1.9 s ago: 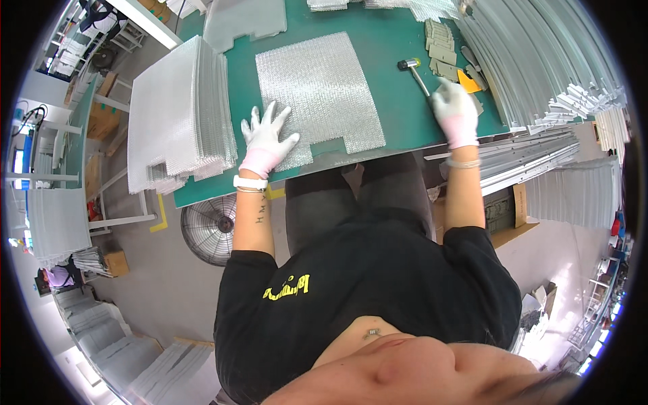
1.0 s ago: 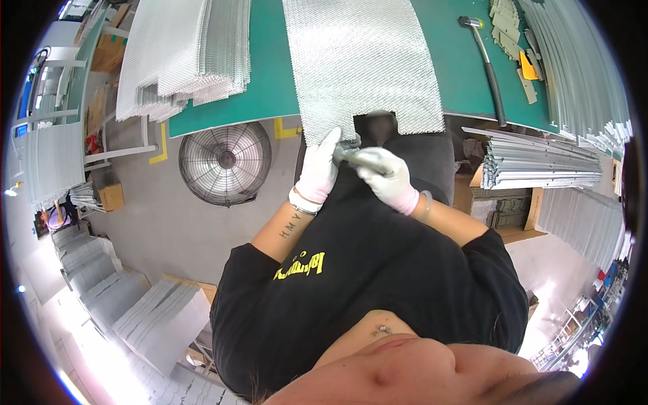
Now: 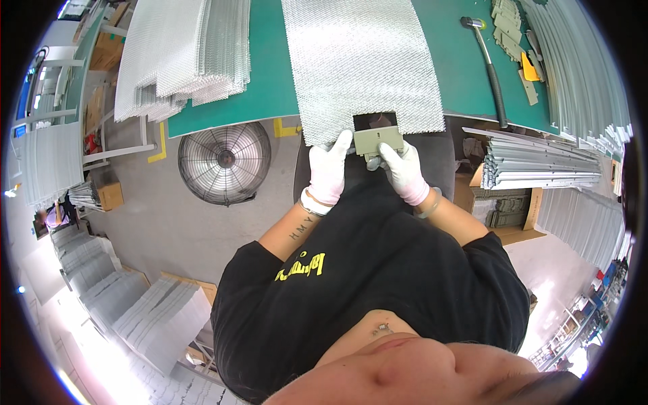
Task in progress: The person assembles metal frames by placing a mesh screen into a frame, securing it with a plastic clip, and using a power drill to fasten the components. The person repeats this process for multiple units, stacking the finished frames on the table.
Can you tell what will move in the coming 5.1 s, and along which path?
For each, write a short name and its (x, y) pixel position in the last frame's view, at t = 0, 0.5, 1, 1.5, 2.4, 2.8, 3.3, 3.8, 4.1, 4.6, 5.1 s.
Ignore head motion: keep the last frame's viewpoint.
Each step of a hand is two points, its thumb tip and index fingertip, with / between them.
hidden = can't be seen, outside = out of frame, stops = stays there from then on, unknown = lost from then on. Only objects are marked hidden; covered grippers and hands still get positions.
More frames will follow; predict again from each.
silver notched mesh sheet: (361, 59) (360, 59) (360, 61) (381, 63) (394, 59) (382, 29) (382, 29) (382, 29) (382, 29) (377, 52) (372, 7)
olive plastic clip: (379, 141) (372, 143) (378, 140) (412, 147) (405, 122) (376, 76) (376, 76) (376, 76) (376, 76) (362, 112) (366, 54)
aluminium frame strip: hidden hidden hidden hidden hidden hidden (414, 120) (398, 206) (406, 224) (418, 221) (437, 195)
left hand: (348, 134)/(351, 130) (363, 139)/(368, 145) (356, 152)/(368, 144) (406, 118)/(422, 86) (394, 96)/(413, 71) (394, 189)/(405, 168) (314, 123)/(338, 104) (251, 144)/(278, 166) (307, 151)/(328, 157) (400, 120)/(412, 117) (422, 58)/(431, 55)
right hand: (379, 145)/(370, 141) (399, 126)/(391, 134) (393, 136)/(388, 134) (415, 139)/(402, 136) (387, 150)/(382, 140) (446, 139)/(443, 130) (480, 136)/(464, 127) (604, 204)/(599, 198) (510, 41)/(490, 35) (446, 96)/(429, 96) (448, 121)/(445, 92)

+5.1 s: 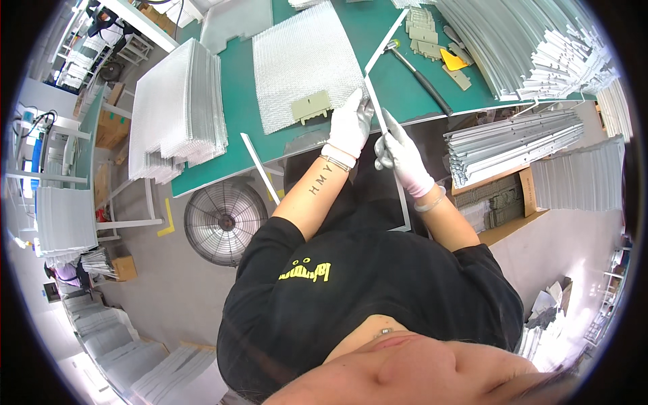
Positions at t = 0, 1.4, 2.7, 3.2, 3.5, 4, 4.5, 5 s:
silver notched mesh sheet: (307, 66) (313, 71) outside (286, 23) (295, 37) (298, 68) (288, 128) (342, 183)
olive plastic clip: (311, 105) (329, 111) (302, 40) (306, 102) (306, 109) (307, 118) (258, 79) (317, 113)
aluminium frame strip: (400, 202) (388, 233) (306, 134) (311, 127) (305, 124) (304, 120) (287, 96) (332, 109)
left hand: (354, 93)/(361, 88) (273, 129)/(258, 107) (221, 71)/(217, 65) (241, 105)/(234, 87) (212, 74)/(205, 62) (224, 97)/(211, 74) (230, 241)/(268, 215) (324, 159)/(327, 136)
right hand: (385, 135)/(380, 113) (378, 90)/(373, 89) (375, 18)/outside (378, 54)/(374, 35) (374, 23)/(371, 7) (372, 32)/(370, 19) (452, 138)/(451, 133) (445, 196)/(450, 187)

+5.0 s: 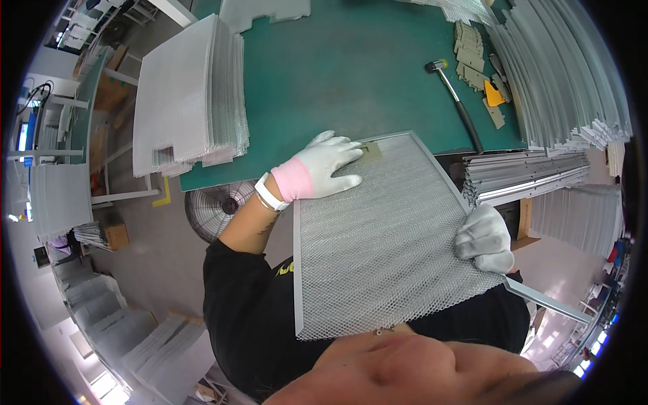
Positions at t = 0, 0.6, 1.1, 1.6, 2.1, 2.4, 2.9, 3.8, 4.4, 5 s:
silver notched mesh sheet: (385, 233) (379, 141) (344, 89) (374, 176) (374, 233) (374, 232) (375, 233) (374, 199) (358, 220) (358, 217)
olive plastic clip: (369, 152) (362, 149) (354, 146) (364, 150) (371, 153) hidden hidden (358, 149) (351, 140) (352, 138)
aluminium frame strip: (377, 138) (379, 146) (355, 153) (358, 152) (377, 141) (393, 137) (395, 136) (361, 144) (357, 130) (356, 129)
left hand: (354, 179)/(358, 152) (276, 205)/(266, 170) (259, 86)/(229, 68) (274, 215)/(276, 199) (353, 190)/(363, 152) (370, 167)/(381, 144) (369, 160)/(381, 145) (253, 272)/(293, 241) (365, 130)/(369, 126) (368, 131)/(368, 126)
right hand: (469, 260)/(477, 256) (447, 134)/(491, 99) (396, 106)/(453, 64) (517, 152)/(500, 140) (466, 278)/(474, 264) (462, 266)/(475, 261) (461, 272)/(473, 265) (414, 149)/(423, 139) (404, 183)/(414, 176) (405, 180)/(416, 172)

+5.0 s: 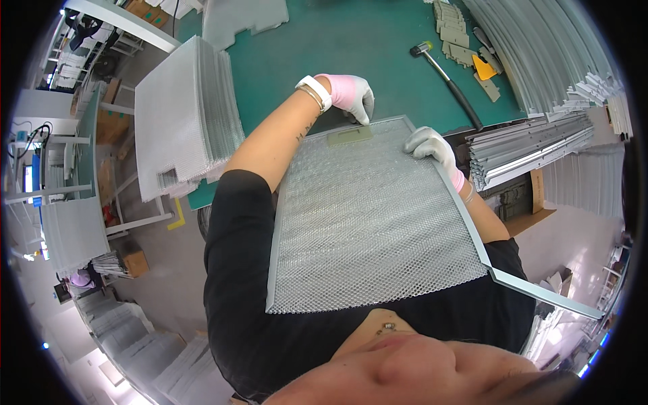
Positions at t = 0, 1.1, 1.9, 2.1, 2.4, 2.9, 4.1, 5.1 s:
silver notched mesh sheet: (367, 213) (313, 70) (325, 70) (326, 71) (324, 88) (305, 96) (298, 102) (299, 98)
olive plastic clip: (349, 135) (343, 120) (346, 125) (345, 127) (343, 136) (328, 147) (311, 155) (323, 150)
aluminium frame strip: (352, 125) (346, 127) (350, 132) (349, 134) (346, 142) (331, 155) (313, 161) (325, 156)
left hand: (365, 125)/(364, 121) (225, 74)/(200, 58) (231, 98)/(211, 79) (233, 99)/(212, 80) (243, 114)/(230, 91) (211, 88)/(151, 97) (196, 89)/(172, 79) (199, 98)/(172, 84)
right hand: (407, 168)/(417, 159) (379, 107)/(387, 78) (414, 4)/outside (424, 7)/outside (415, 29)/outside (332, 35)/(266, 27) (229, 78)/(190, 67) (366, 11)/outside

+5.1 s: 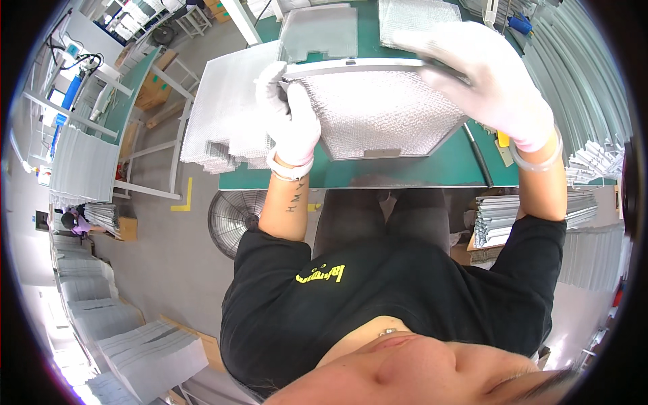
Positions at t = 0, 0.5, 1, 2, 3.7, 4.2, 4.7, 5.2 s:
silver notched mesh sheet: (377, 111) (383, 111) (378, 75) (380, 98) (376, 97) (349, 100) hidden hidden
olive plastic clip: (382, 153) (394, 152) (363, 125) (337, 90) (334, 87) (337, 83) hidden hidden
aluminium frame strip: (382, 158) (394, 157) (364, 132) (327, 89) (324, 85) (335, 93) (341, 99) (347, 105)
black-handled mallet: (475, 149) (475, 149) (475, 149) (540, 131) (488, 154) stops
orange power drill with grey screw feeder: hidden hidden hidden hidden (475, 43) (455, 36) (463, 41) (478, 55)
left hand: (293, 86)/(279, 64) (285, 88)/(267, 67) (309, 23)/outside (475, 109)/(475, 70) (473, 112)/(480, 106) (473, 117)/(477, 105) (477, 121)/(475, 116) (452, 166)/(449, 160)
right hand: (436, 69)/(402, 41) (456, 81)/(433, 59) (488, 130)/(494, 109) (547, 166)/(547, 128) unknown

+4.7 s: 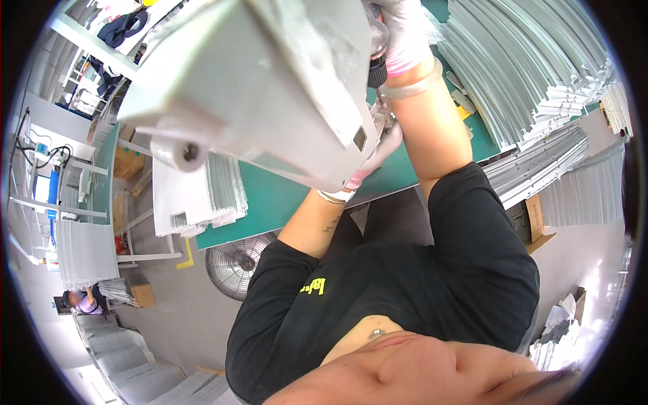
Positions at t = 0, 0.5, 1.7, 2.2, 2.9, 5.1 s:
aluminium frame strip: (247, 157) (254, 161) (415, 213) (417, 218) (429, 224) hidden
orange power drill with grey screw feeder: (289, 76) (327, 52) (354, 116) (344, 123) (354, 159) outside
left hand: (397, 120)/(392, 117) (384, 178)/(376, 174) (388, 223)/(379, 204) (387, 224)/(380, 209) (392, 225)/(392, 211) (194, 237)/(176, 207)
right hand: outside outside (460, 4)/(412, 11) (448, 14)/outside (427, 160)/(328, 104) unknown

